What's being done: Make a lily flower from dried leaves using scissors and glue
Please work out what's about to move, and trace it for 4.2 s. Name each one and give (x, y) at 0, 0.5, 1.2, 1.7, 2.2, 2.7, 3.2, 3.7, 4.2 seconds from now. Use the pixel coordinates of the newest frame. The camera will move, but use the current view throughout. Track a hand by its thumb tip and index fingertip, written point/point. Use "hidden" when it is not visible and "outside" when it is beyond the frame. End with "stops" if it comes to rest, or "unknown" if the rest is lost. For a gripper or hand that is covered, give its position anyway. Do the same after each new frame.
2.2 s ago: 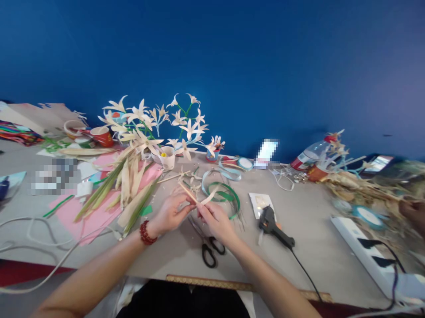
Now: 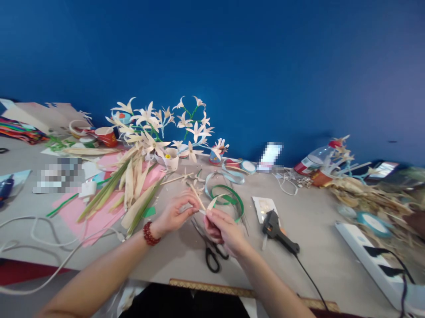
black-handled scissors: (211, 250) (211, 250) (211, 250) (211, 250) (211, 250) (211, 250) (211, 250) (210, 246) (227, 240)
thin wooden stick: (205, 210) (230, 214) (201, 211) (222, 215) (220, 218) (218, 220) (217, 227) stops
pale dried leaf strip: (211, 204) (213, 209) (211, 206) (209, 211) (206, 189) (206, 187) (186, 204) (181, 196) (177, 202)
left hand: (198, 208)/(198, 212) (196, 205)/(195, 209) (199, 212)/(200, 212) (197, 207)/(196, 211) (194, 199)/(193, 200) (197, 206)/(196, 206) (200, 215)/(201, 215) (198, 204)/(196, 207) (194, 201)/(193, 201)
right hand: (207, 211)/(209, 225) (233, 206)/(235, 225) (201, 211)/(204, 226) (221, 207)/(225, 225) unknown

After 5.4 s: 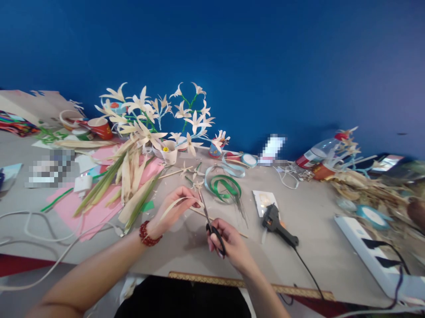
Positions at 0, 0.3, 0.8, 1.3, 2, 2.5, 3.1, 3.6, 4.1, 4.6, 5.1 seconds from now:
black-handled scissors: (211, 227) (211, 227) (212, 226) (214, 233) (217, 239) (218, 239) (224, 236) (208, 226) (205, 223) (212, 220) (215, 212)
pale dried leaf strip: (178, 201) (178, 201) (177, 201) (173, 195) (173, 200) (174, 200) (174, 199) (177, 206) (179, 206) (181, 203) (192, 204)
left hand: (195, 199)/(192, 200) (196, 199)/(193, 201) (195, 199)/(192, 201) (192, 197)/(190, 196) (195, 203)/(193, 203) (196, 205)/(194, 204) (196, 201)/(194, 202) (195, 200)/(192, 204) (195, 201)/(192, 205) (198, 203)/(195, 206) (207, 217)/(202, 218)
right hand: (209, 232)/(214, 235) (209, 233)/(214, 235) (208, 232)/(217, 235) (214, 238)/(220, 242) (217, 246)/(225, 244) (217, 249)/(227, 245) (221, 247)/(233, 244) (207, 227)/(208, 232) (206, 225)/(206, 231) (208, 221)/(211, 228) (203, 225)/(213, 219)

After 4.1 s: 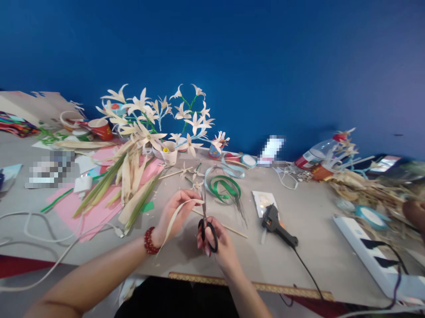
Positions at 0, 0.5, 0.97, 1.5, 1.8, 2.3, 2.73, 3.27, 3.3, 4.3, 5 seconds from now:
black-handled scissors: (205, 223) (212, 220) (214, 212) (219, 208) (218, 214) (202, 230) (202, 229) (203, 229) (203, 229) (210, 231) (214, 217)
pale dried leaf strip: (179, 207) (181, 203) (192, 204) (203, 222) (199, 212) (198, 211) (198, 211) (198, 211) (198, 211) (201, 209) (204, 218)
left hand: (195, 201)/(192, 205) (198, 203)/(194, 207) (207, 217)/(202, 218) (208, 219)/(202, 223) (202, 210)/(197, 216) (200, 207)/(195, 214) (200, 207)/(194, 213) (200, 207)/(194, 214) (200, 207)/(195, 215) (203, 209)/(198, 215) (203, 222)/(202, 223)
right hand: (205, 225)/(205, 231) (208, 221)/(211, 228) (202, 225)/(213, 220) (206, 216)/(216, 212) (209, 220)/(214, 221) (198, 234)/(202, 238) (198, 233)/(202, 239) (199, 233)/(206, 239) (200, 233)/(206, 239) (206, 234)/(214, 243) (205, 225)/(215, 217)

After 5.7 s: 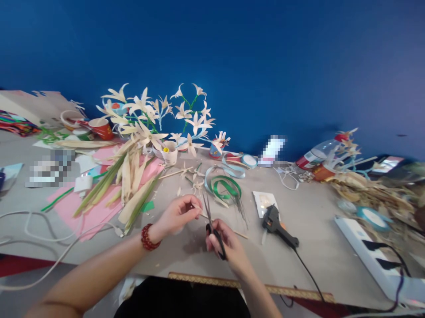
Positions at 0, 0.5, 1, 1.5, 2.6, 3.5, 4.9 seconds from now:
black-handled scissors: (212, 227) (211, 232) (212, 233) (212, 233) (215, 228) (214, 227) (203, 215)
pale dried leaf strip: (203, 214) (201, 212) (202, 212) (202, 212) (204, 217) (204, 225) (200, 221)
left hand: (202, 209)/(198, 212) (203, 210)/(197, 211) (202, 209)/(197, 211) (204, 209)/(198, 212) (204, 213)/(201, 216) (205, 222)/(205, 219) (202, 229)/(202, 230)
right hand: (209, 232)/(213, 233) (207, 239)/(213, 240) (208, 240)/(215, 241) (208, 241)/(217, 242) (208, 237)/(220, 235) (215, 240)/(225, 234) (203, 224)/(207, 214)

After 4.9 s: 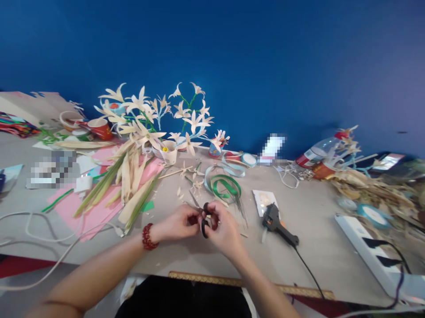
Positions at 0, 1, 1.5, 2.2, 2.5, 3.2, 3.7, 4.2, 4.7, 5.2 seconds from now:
black-handled scissors: (203, 215) (210, 227) (211, 229) (211, 228) (215, 228) (223, 220) (223, 218) (205, 223) (199, 221) (221, 216)
pale dried leaf strip: (200, 220) (198, 209) (198, 209) (198, 209) (196, 208) (199, 209) (199, 208) (195, 200) stops
left hand: (202, 228)/(202, 229) (202, 209)/(196, 212) (202, 209)/(197, 212) (202, 209)/(197, 212) (203, 209)/(197, 212) (204, 209)/(201, 213) (203, 208)/(199, 211) (194, 198)/(194, 205) (191, 197)/(191, 204) (196, 199)/(195, 204)
right hand: (203, 223)/(206, 214) (207, 235)/(213, 233) (208, 236)/(216, 236) (208, 236)/(217, 237) (208, 235)/(222, 235) (229, 229)/(231, 221) (232, 223)/(235, 222) (201, 227)/(208, 229) (197, 224)/(202, 228) (221, 221)/(227, 222)

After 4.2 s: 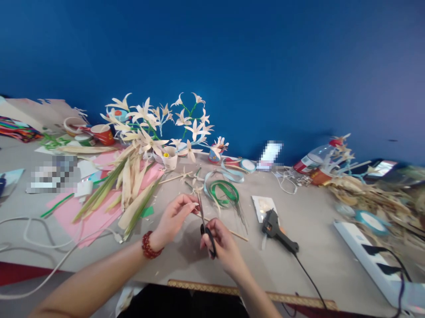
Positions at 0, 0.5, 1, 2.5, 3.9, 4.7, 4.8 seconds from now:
black-handled scissors: (205, 228) (200, 227) (221, 222) stops
pale dried leaf strip: (195, 205) (193, 204) (192, 206) (205, 215) stops
left hand: (195, 204)/(194, 210) (192, 203)/(191, 209) (197, 204)/(195, 210) (202, 213)/(199, 218) (203, 214)/(204, 218) (202, 214)/(201, 220) (199, 212)/(198, 217)
right hand: (201, 233)/(208, 235) (197, 230)/(202, 234) (221, 227)/(227, 228) (210, 220)/(205, 214) (209, 214)/(209, 220) stops

